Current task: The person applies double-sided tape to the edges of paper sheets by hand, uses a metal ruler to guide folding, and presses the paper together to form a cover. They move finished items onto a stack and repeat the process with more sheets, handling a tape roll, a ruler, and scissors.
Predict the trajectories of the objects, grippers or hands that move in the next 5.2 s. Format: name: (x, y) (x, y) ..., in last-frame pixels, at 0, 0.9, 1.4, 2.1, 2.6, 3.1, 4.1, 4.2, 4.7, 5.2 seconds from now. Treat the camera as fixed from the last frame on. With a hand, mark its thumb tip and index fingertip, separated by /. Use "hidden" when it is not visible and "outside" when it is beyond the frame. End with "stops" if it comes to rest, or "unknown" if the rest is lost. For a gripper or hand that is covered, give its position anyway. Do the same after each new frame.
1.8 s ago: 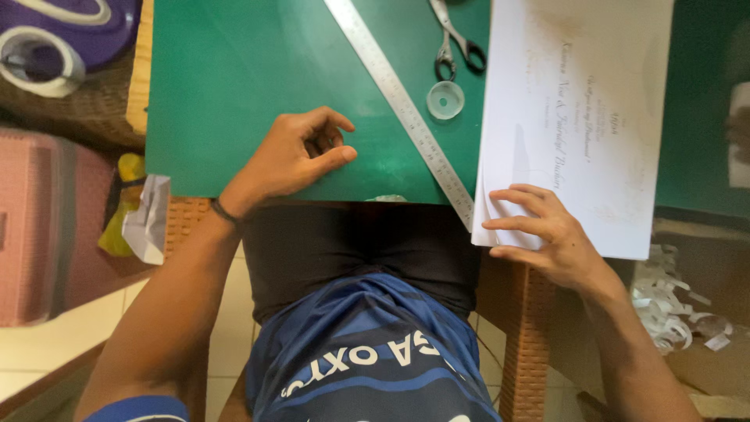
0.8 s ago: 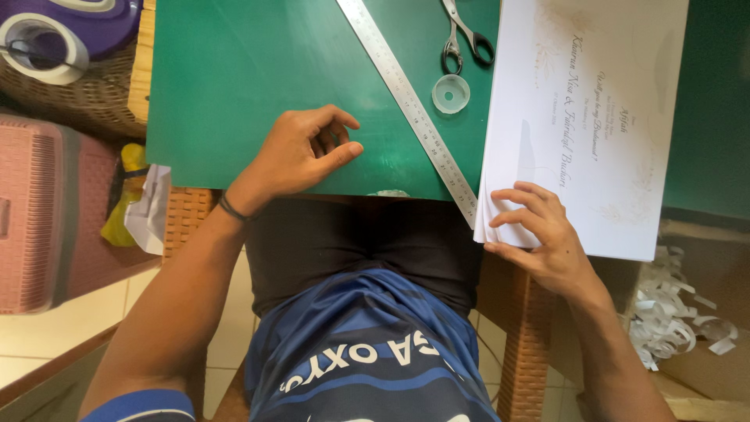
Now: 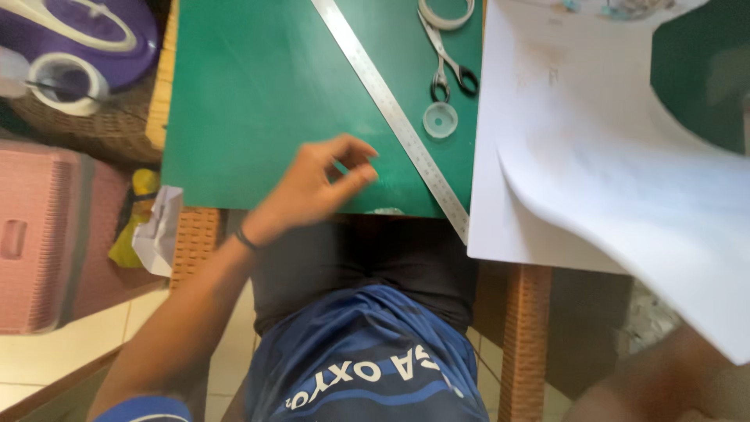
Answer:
white printed invitation sheet: (639, 205) (236, 217) (209, 224) (219, 228) (221, 184) (236, 170) stops
white double-sided tape roll: (446, 6) (446, 6) (450, 3) (398, 3) (394, 132) (383, 236) (405, 254) (403, 255) (400, 252) (399, 250)
small clear plastic cap: (439, 120) (494, 56) (487, 54) (476, 51) stops
left hand: (372, 174)/(374, 155) (56, 197)/(79, 196) (25, 204)/(44, 208) (42, 211)/(61, 208) (44, 174)/(53, 182) (285, 177)/(291, 158) (301, 20)/(297, 21) (301, 19)/(298, 18) (301, 20)/(286, 22) (306, 13)/(288, 15)
right hand: (631, 240)/(639, 222) (494, 79)/(492, 73) (450, 35)/(466, 15) (412, 48)/(415, 48) (416, 168)/(407, 151) (395, 259)/(391, 254) (409, 240)/(402, 226) (408, 240)/(401, 224) (409, 238)/(400, 224) (401, 238)/(394, 225)

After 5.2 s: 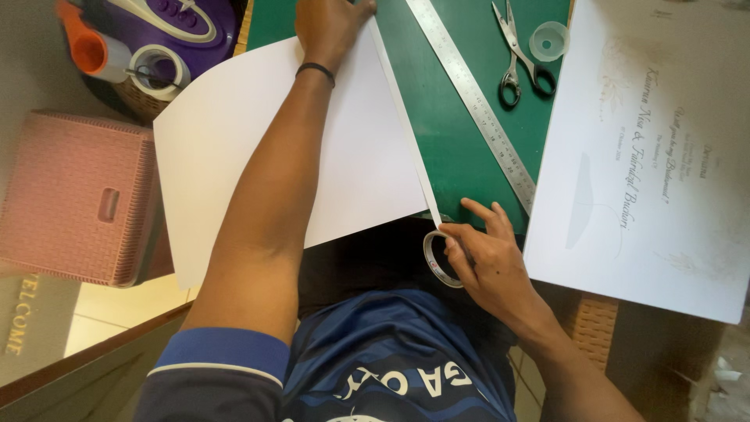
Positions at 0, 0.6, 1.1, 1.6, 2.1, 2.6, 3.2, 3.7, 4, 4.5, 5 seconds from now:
white double-sided tape roll: (445, 258) (443, 230) (461, 230) (463, 203) (460, 192) (466, 199) (458, 256) (462, 205) (484, 215) (445, 222) (452, 245)
black-handled scissors: (517, 54) (517, 54) (517, 54) (535, 79) (498, 196) (496, 202) (512, 100) (502, 82) stops
left hand: (371, 5)/(354, 7) (428, 226)/(437, 214) (442, 210)/(442, 201) (439, 188)/(431, 208) (441, 177)/(432, 193) (442, 181)/(432, 195) (441, 233)/(440, 226) (447, 210)/(440, 194) (447, 207)/(451, 196) (422, 189)/(430, 183) (368, 29)/(365, 35)
right hand: (448, 243)/(442, 228) (447, 249)/(444, 228) (496, 178)/(490, 167) (545, 114)/(548, 80) (542, 195)/(514, 175) (539, 205)/(511, 184) (532, 136)/(538, 92) (467, 234)/(463, 248) (456, 245)/(450, 223) (450, 255)/(441, 250) (449, 249)/(461, 217)

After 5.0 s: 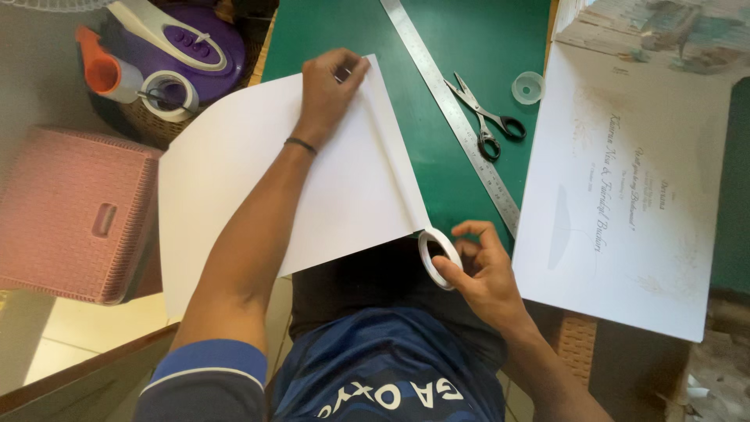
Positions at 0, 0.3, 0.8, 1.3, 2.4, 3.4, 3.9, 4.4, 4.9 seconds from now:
white double-sided tape roll: (439, 258) (437, 265) (438, 264) (435, 261) (443, 252) (441, 234) (441, 218) (440, 302) (539, 84)
black-handled scissors: (482, 114) (482, 114) (482, 114) (482, 114) (482, 114) (484, 183) (493, 207) (473, 122) (469, 121)
left hand: (368, 65)/(365, 70) (372, 57)/(367, 59) (370, 58)/(366, 60) (372, 47)/(359, 50) (434, 257)/(436, 229) (428, 215)/(420, 223) (426, 200)/(420, 217) (426, 276)/(418, 263) (422, 257)/(412, 200)
right hand: (437, 261)/(448, 233) (437, 254)/(437, 240) (441, 245)/(439, 236) (436, 248)/(435, 236) (443, 244)/(443, 238) (522, 199)/(499, 166) (544, 215)/(512, 192) (470, 158)/(483, 143) (527, 111)/(522, 88)

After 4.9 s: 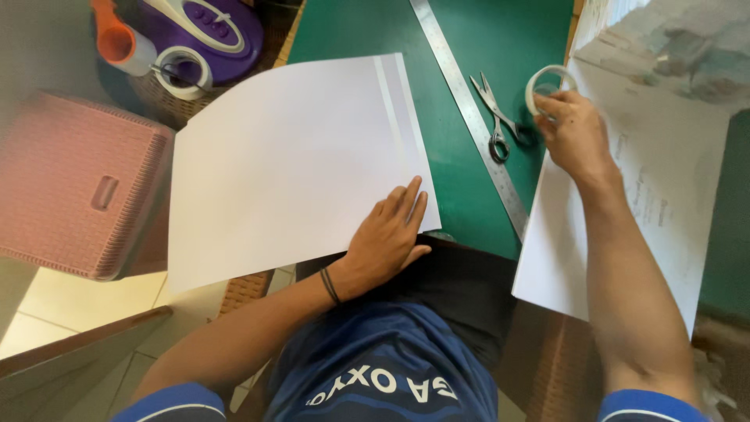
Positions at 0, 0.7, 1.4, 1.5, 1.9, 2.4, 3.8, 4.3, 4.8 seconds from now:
white printed invitation sheet: (300, 166) (323, 137) (327, 114) (317, 143) (325, 150) (466, 129) (480, 216) (466, 226) (464, 225)
white printed invitation sheet: hidden (377, 209) (447, 216) (455, 217) hidden hidden hidden hidden hidden
white double-sided tape roll: (551, 91) (541, 65) stops
left hand: (427, 250)/(423, 193) (322, 161)/(341, 157) (188, 169)/(198, 178) (184, 171)/(194, 178) (182, 247)/(188, 254) (286, 130)/outside (229, 89)/(266, 86) (237, 90)/(269, 72) (226, 97)/(273, 114)
right hand: (536, 117)/(534, 95) (445, 169)/(446, 149) (399, 293)/(389, 295) (365, 285)/(347, 284) (403, 214)/(381, 211) (564, 160)/(576, 117) outside outside outside/(738, 212)

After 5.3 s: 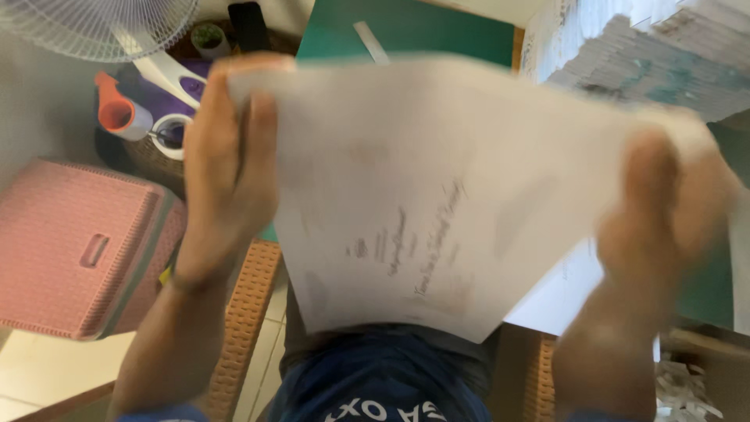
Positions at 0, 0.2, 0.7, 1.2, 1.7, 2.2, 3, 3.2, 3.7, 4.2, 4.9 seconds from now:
white printed invitation sheet: (428, 211) (386, 224) (379, 214) (377, 216) (378, 224) (377, 242) (376, 231) stops
long metal ruler: (373, 45) (373, 45) (440, 84) (446, 114) stops
left hand: (252, 108)/(272, 96) (293, 62)/(294, 82) (308, 102)/(306, 108) (348, 115)/(346, 109) (334, 139)/(330, 120) (317, 152)/(303, 132) (327, 162)/(303, 133) stops
right hand: (643, 166)/(622, 160) (463, 67)/(468, 92) (399, 100)/(400, 83) (363, 119)/(355, 110) (377, 130)/(384, 127) (404, 150)/(405, 148) (303, 111)/(299, 107) (304, 109)/(302, 109) (302, 113)/(305, 109) (299, 110)/(302, 112) (548, 151)/(547, 155)

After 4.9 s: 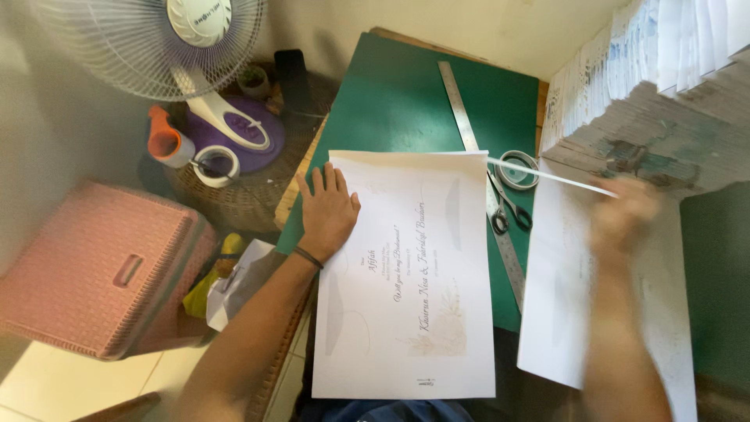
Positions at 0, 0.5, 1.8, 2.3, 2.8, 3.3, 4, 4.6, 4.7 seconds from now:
left hand: (356, 194)/(335, 167) (358, 188)/(339, 176) (358, 181)/(350, 163) (361, 175)/(343, 150) (361, 175)/(341, 149) (363, 174)/(343, 149) (359, 175)/(341, 143) (352, 179)/(329, 151) (352, 183)/(326, 157)
right hand: (571, 199)/(570, 203) (693, 332)/(686, 344) (373, 144)/(380, 143) (387, 145)/(397, 157) (249, 252)/(263, 243) (243, 247)/(246, 238) (375, 166)/(373, 153) (415, 200)/(420, 191) (393, 207)/(398, 179)

